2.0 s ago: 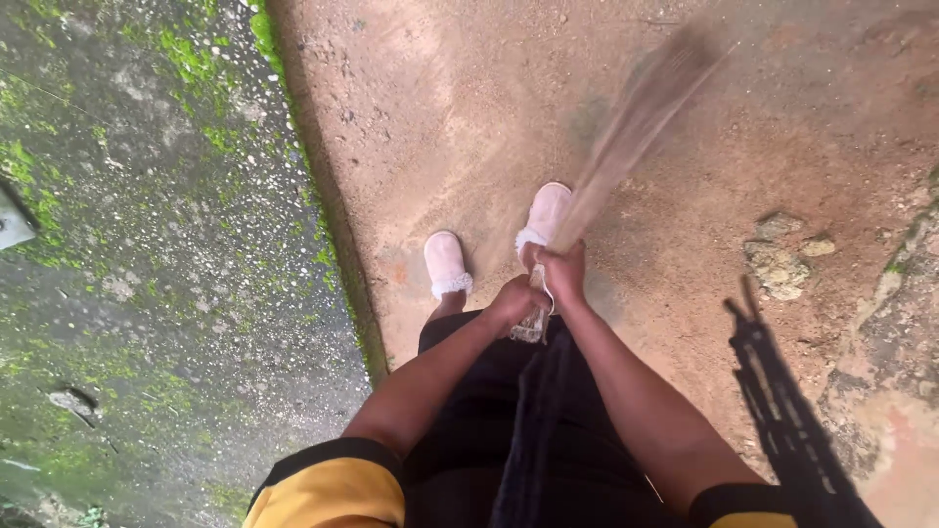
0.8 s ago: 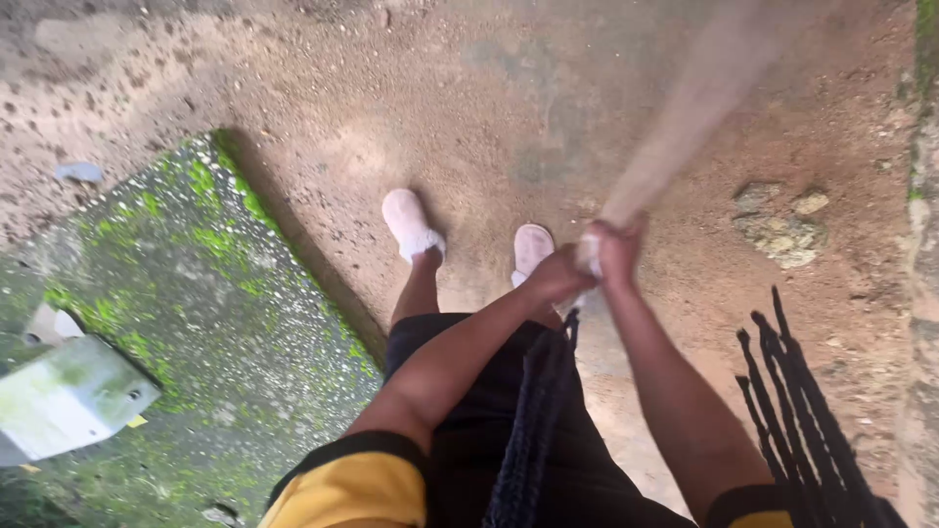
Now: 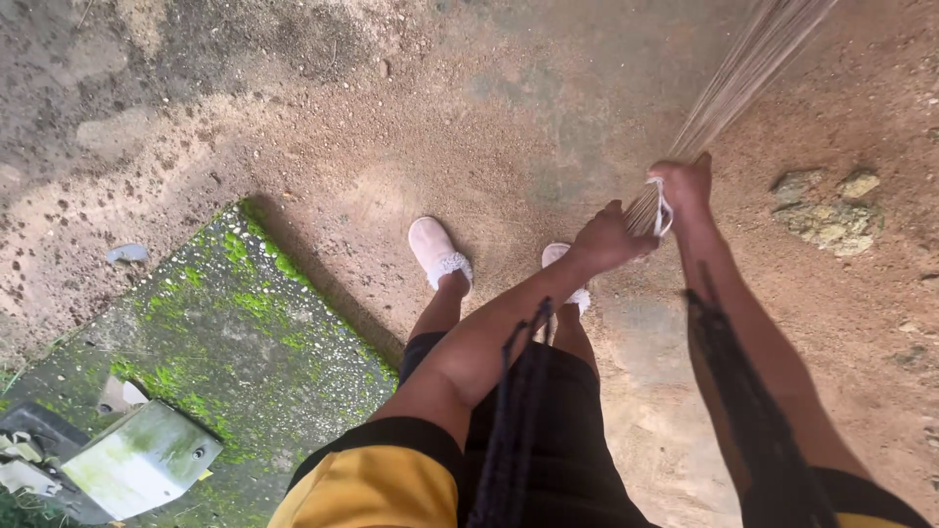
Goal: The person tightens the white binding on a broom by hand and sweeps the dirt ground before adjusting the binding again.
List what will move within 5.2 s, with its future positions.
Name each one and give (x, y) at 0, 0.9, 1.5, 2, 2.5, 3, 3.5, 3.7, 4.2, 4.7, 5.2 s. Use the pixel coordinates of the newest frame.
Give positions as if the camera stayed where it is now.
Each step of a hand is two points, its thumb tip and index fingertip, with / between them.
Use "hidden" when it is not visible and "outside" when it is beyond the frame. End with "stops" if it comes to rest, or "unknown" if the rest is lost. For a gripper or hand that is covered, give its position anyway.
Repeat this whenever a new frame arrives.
straw hand broom with white binding: (714, 110) (425, 195) (424, 184) (491, 125) (313, 165) (361, 95) (582, 10) (437, 33) outside (421, 30) (255, 130)
left hand: (655, 245)/(620, 211) (551, 305)/(548, 299) (504, 291)/(512, 288) (479, 271)/(472, 258) (413, 276)/(408, 254) (445, 202)/(451, 197) (561, 159)/(560, 163) (543, 149)/(506, 123) (559, 97)/(561, 99) (465, 185)/(471, 181) (394, 202)/(396, 193)
right hand: (652, 162)/(680, 146) (485, 277)/(484, 240) (460, 267)/(465, 236) (458, 216)/(487, 181) (362, 248)/(363, 202) (416, 183)/(427, 154) (545, 99)/(565, 90) (488, 137)/(487, 109) (509, 49)/(525, 19) (444, 148)/(447, 99) (333, 191)/(324, 148)

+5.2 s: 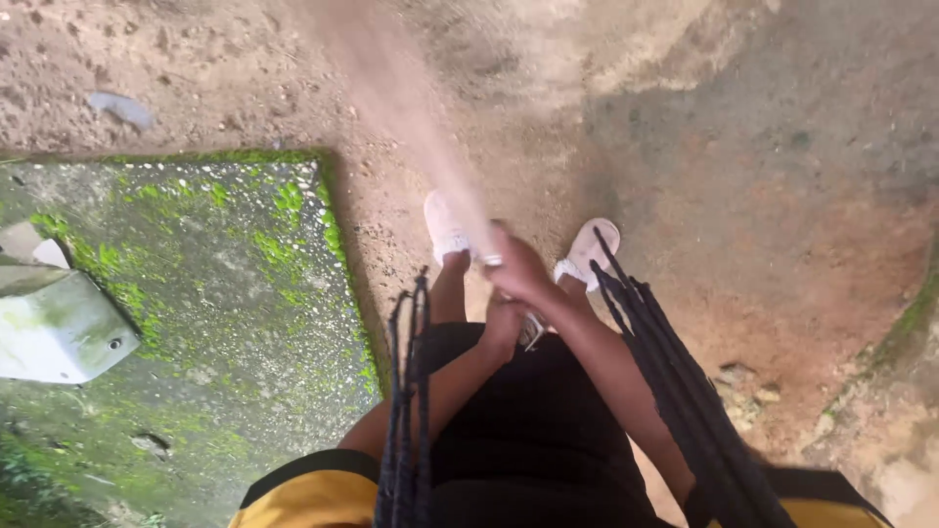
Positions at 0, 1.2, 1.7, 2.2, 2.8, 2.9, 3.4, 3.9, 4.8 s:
straw hand broom with white binding: (433, 161) (489, 65) (493, 114) (417, 121) (362, 370) (371, 522) hidden hidden hidden
left hand: (530, 305)/(528, 289) (559, 186)/(564, 173) (520, 250)/(524, 243) (522, 325)/(524, 286) (548, 396)/(556, 365) (565, 450)/(567, 405) outside outside outside
right hand: (487, 271)/(493, 223) (514, 166)/(517, 107) (484, 221)/(505, 166) (485, 292)/(484, 212) outside/(585, 472) outside unknown

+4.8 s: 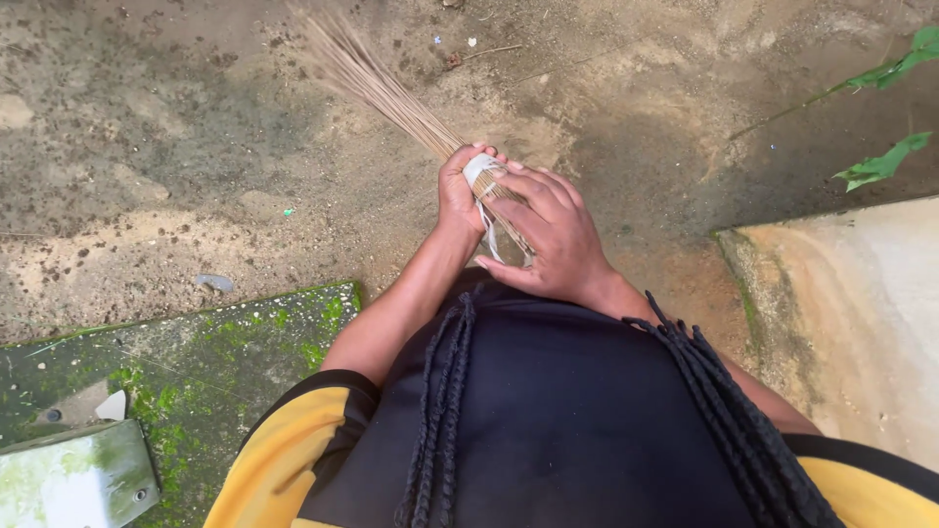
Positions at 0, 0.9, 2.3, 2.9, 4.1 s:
straw hand broom with white binding: (425, 128) (530, 19) (598, 37) (476, 75) (488, 57)
left hand: (481, 143)/(483, 147) (558, 36)/(562, 42) (576, 110)/(562, 111) (537, 117)/(533, 123) (545, 83)/(549, 88)
right hand: (482, 260)/(492, 204) (614, 102)/(621, 54) (567, 53)/(564, 61) (503, 115)/(500, 91) (515, 90)/(515, 84)

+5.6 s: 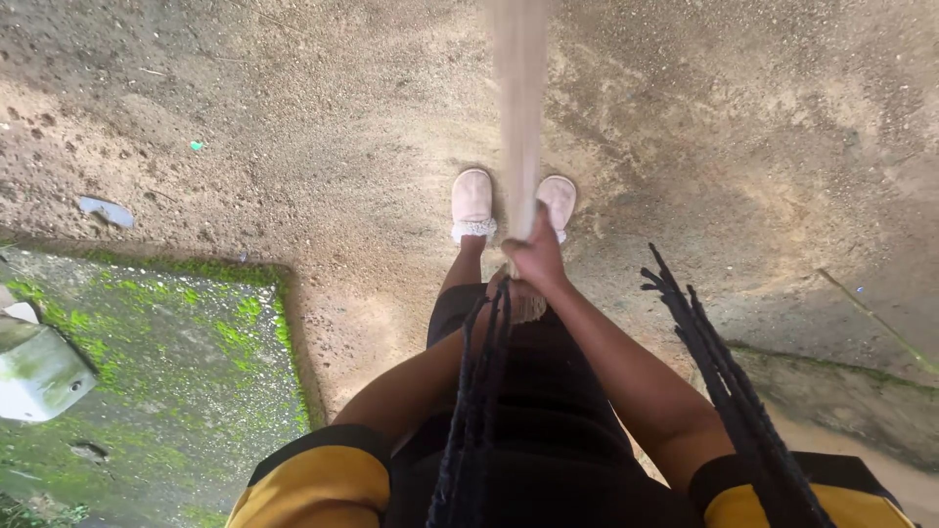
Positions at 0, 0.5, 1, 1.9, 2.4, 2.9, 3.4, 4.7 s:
straw hand broom with white binding: (521, 147) (391, 169) (631, 96) outside outside outside outside (361, 27)
left hand: (508, 288)/(516, 287) (451, 305)/(468, 299) (566, 218)/(565, 220) (655, 105)/(650, 90) (668, 24)/(678, 27) outside (612, 107)/(598, 106) (472, 131)/(483, 122)
right hand: (503, 252)/(517, 204) (433, 279)/(439, 235) (558, 166)/(575, 149) (623, 50)/outside (613, 8)/outside outside (589, 51)/outside (433, 128)/(411, 54)

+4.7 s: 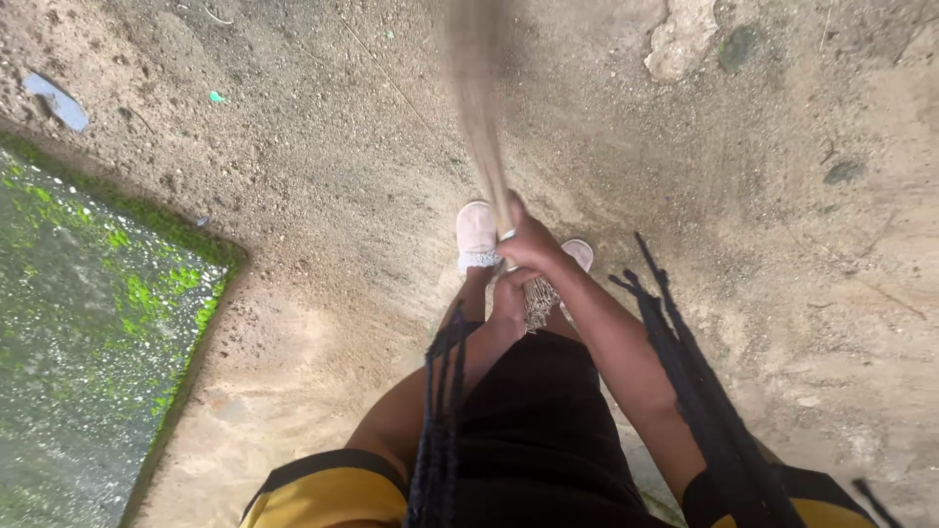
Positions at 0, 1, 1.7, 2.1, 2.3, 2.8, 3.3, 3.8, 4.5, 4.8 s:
straw hand broom with white binding: (486, 147) (587, 57) outside outside (474, 12) (444, 156) (461, 249) (412, 176) (371, 213) (353, 245)
left hand: (533, 270)/(542, 266) (589, 219)/(591, 201) (605, 115)/(592, 114) (598, 132)/(605, 133) (578, 127)/(586, 121) (538, 254)/(531, 240) (589, 248)/(590, 241) (545, 233)/(510, 221) (484, 234)/(474, 224) (446, 237)/(448, 232)
right hand: (504, 251)/(512, 186) (561, 171)/(598, 117) (561, 85)/outside (553, 99)/(566, 23) (533, 102)/(518, 15) (495, 246)/(483, 190) (552, 273)/(515, 241) (492, 235)/(462, 180) (438, 252)/(397, 206) (407, 258)/(378, 230)

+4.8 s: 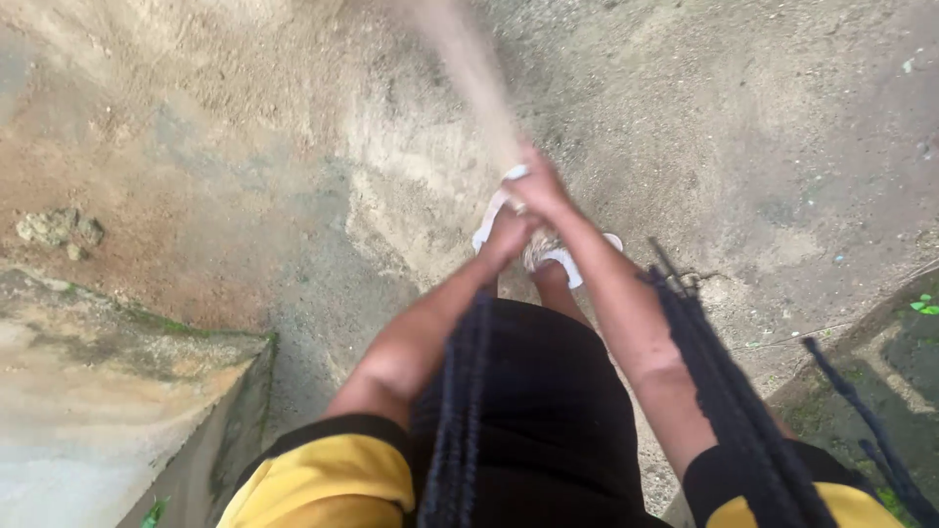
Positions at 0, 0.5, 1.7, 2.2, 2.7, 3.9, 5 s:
straw hand broom with white binding: (489, 103) (465, 154) (686, 162) (858, 244) (712, 44) (924, 151) outside
left hand: (544, 221)/(540, 213) (572, 272)/(557, 245) (712, 353)/(676, 307) (706, 372)/(682, 320) (608, 202)/(611, 215) (790, 178)/(777, 167) outside
right hand: (506, 186)/(519, 133) (517, 247)/(512, 189) (669, 293)/(707, 236) (728, 307)/(773, 291) (632, 148)/(650, 129) (815, 136)/(792, 143) outside

